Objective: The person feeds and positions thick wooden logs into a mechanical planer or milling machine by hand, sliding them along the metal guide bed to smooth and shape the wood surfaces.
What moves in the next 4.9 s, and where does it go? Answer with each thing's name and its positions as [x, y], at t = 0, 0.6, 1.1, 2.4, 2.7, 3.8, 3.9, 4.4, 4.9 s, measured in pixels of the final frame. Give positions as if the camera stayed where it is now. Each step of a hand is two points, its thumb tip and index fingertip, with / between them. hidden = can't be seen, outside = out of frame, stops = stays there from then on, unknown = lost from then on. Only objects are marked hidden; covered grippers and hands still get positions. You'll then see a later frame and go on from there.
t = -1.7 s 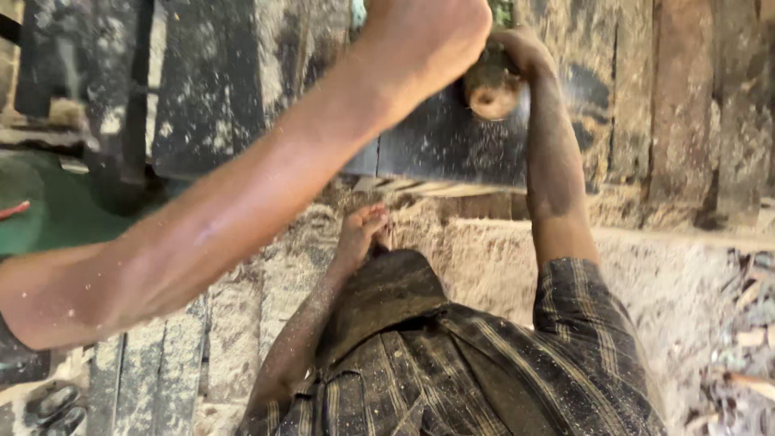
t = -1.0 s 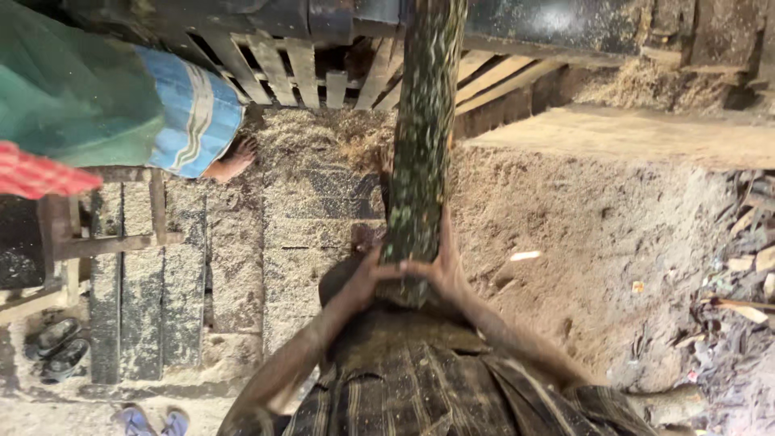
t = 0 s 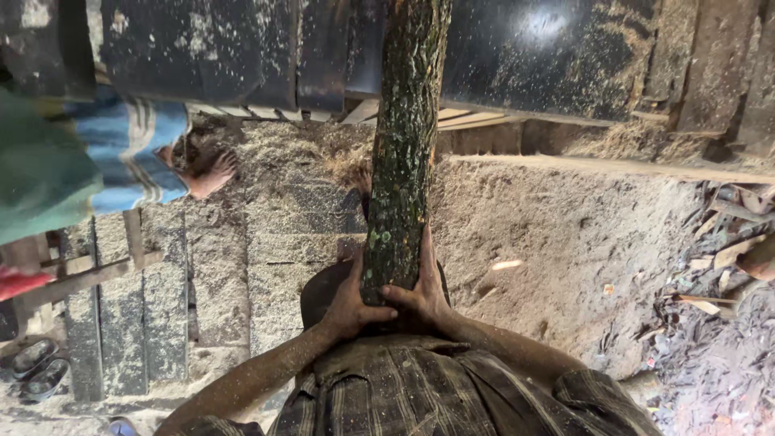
dark rough-barked log: [404, 157] [406, 82] outside hidden hidden [354, 158] [353, 141] [354, 84] [370, 17]
thin dark wood slab: hidden hidden hidden [373, 130] [351, 112] hidden hidden hidden hidden
left hand: [395, 315]/[369, 239] [400, 234]/[364, 167] [392, 96]/[373, 59] [353, 259]/[336, 231] [361, 244]/[353, 218] [345, 288]/[329, 234] [348, 299]/[323, 230] [360, 246]/[324, 197] [344, 139]/[326, 100]
right hand: [385, 292]/[432, 225] [391, 210]/[434, 151] [425, 70]/[447, 36] [357, 213]/[359, 182] [351, 171]/[349, 145] [330, 143]/[389, 84] [331, 125]/[389, 69] [349, 135]/[393, 73] [369, 161]/[390, 53]

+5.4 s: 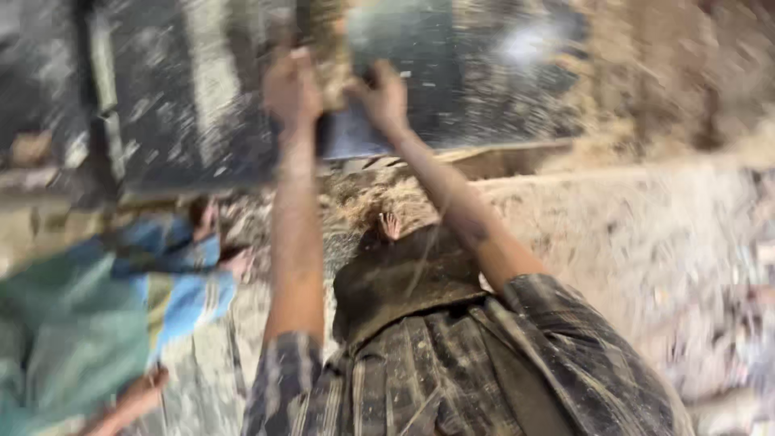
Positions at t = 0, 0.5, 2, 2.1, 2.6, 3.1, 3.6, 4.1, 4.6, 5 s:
dark rough-barked log: [325, 48] [323, 27] hidden hidden hidden hidden hidden hidden hidden hidden
pale smooth-barked log: hidden hidden [628, 59] [618, 55] [537, 118] [484, 230] [448, 287] [439, 285] [445, 280] [440, 268]
left hand: [303, 53]/[305, 64] [314, 177]/[281, 171] [620, 114]/[597, 60] [612, 143]/[587, 86] [546, 206]/[533, 196] [497, 331]/[491, 311] [481, 415]/[468, 387] [472, 411]/[456, 382] [451, 389]/[455, 374] [471, 387]/[457, 361]
right hand: [350, 88]/[366, 77] [619, 201]/[598, 197] [652, 101]/[676, 80] [609, 88]/[644, 68] [508, 175]/[535, 128] [476, 297]/[513, 247] [452, 384]/[479, 316] [438, 382]/[472, 316] [443, 381]/[475, 316] [441, 359]/[469, 295]

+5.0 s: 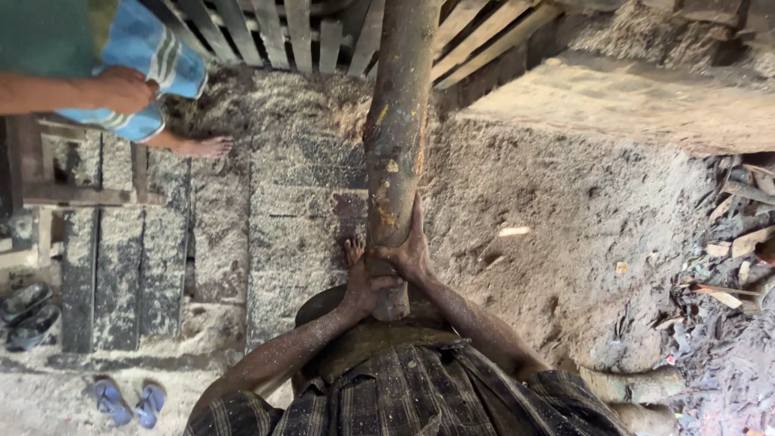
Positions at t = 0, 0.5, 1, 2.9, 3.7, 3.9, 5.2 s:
pale smooth-barked log: [397, 151] [403, 115] [408, 51] outside [545, 6] [519, 49] [391, 209]
left hand: [396, 282]/[389, 256] [401, 228]/[403, 221] [405, 190]/[404, 169] [434, 49]/[417, 23] [415, 178]/[409, 162] [415, 193]/[408, 176] [387, 362]/[366, 287]
right hand: [372, 249]/[421, 189] [379, 199]/[429, 141] [383, 153]/[437, 88] outside [580, 52]/[604, 29] [506, 112]/[545, 56] [375, 331]/[419, 268]

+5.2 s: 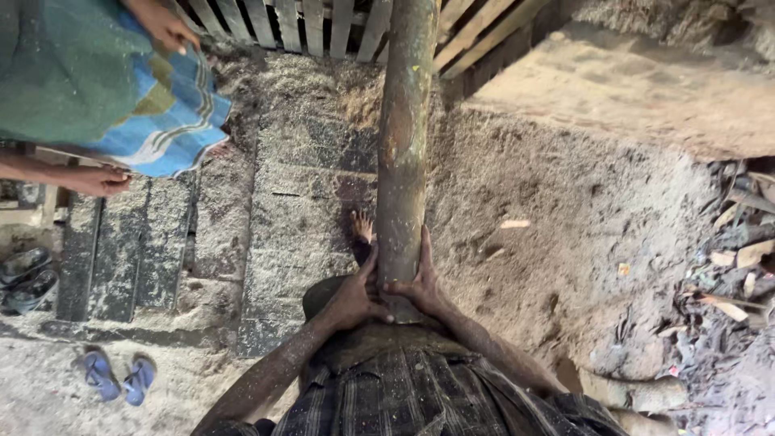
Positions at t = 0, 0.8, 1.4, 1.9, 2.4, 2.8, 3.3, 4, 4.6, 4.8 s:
pale smooth-barked log: [404, 155] [414, 134] [433, 81] outside outside outside [447, 65] [394, 187] [385, 193] [389, 188]
left hand: [394, 317]/[374, 239] [399, 290]/[381, 216] [416, 242]/[398, 166] [440, 151]/[427, 82] [463, 15]/outside outside [417, 134]/[423, 128] [381, 294]/[379, 274] [376, 303]/[376, 288] [377, 305]/[374, 286]
right hand: [381, 286]/[430, 222] [390, 261]/[436, 203] [407, 212]/[456, 152] [432, 118]/[484, 52] outside outside [427, 160]/[469, 105] [369, 314]/[409, 256] [363, 324]/[402, 265] [362, 324]/[400, 265]

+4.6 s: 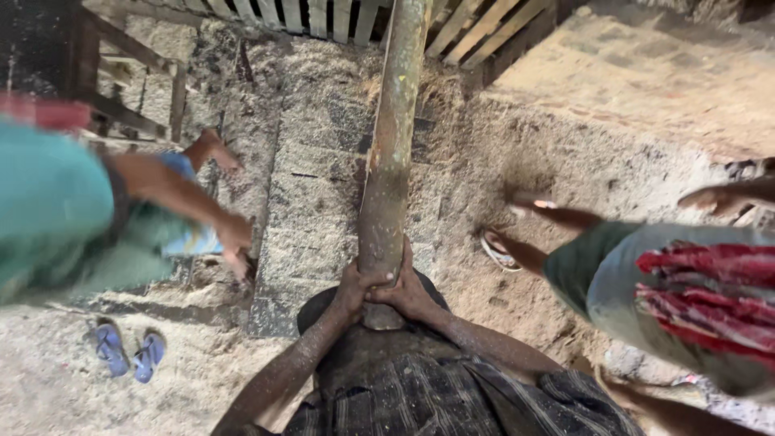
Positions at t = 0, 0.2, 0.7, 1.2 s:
pale smooth-barked log: [391, 157] [395, 150] [396, 136] [401, 83]
left hand: [384, 276]/[384, 261] [384, 277]/[383, 258] [392, 265]/[392, 243] [399, 215]/[362, 161]
right hand: [370, 297]/[412, 236] [369, 297]/[410, 235] [376, 280]/[416, 219] [390, 245]/[420, 179]

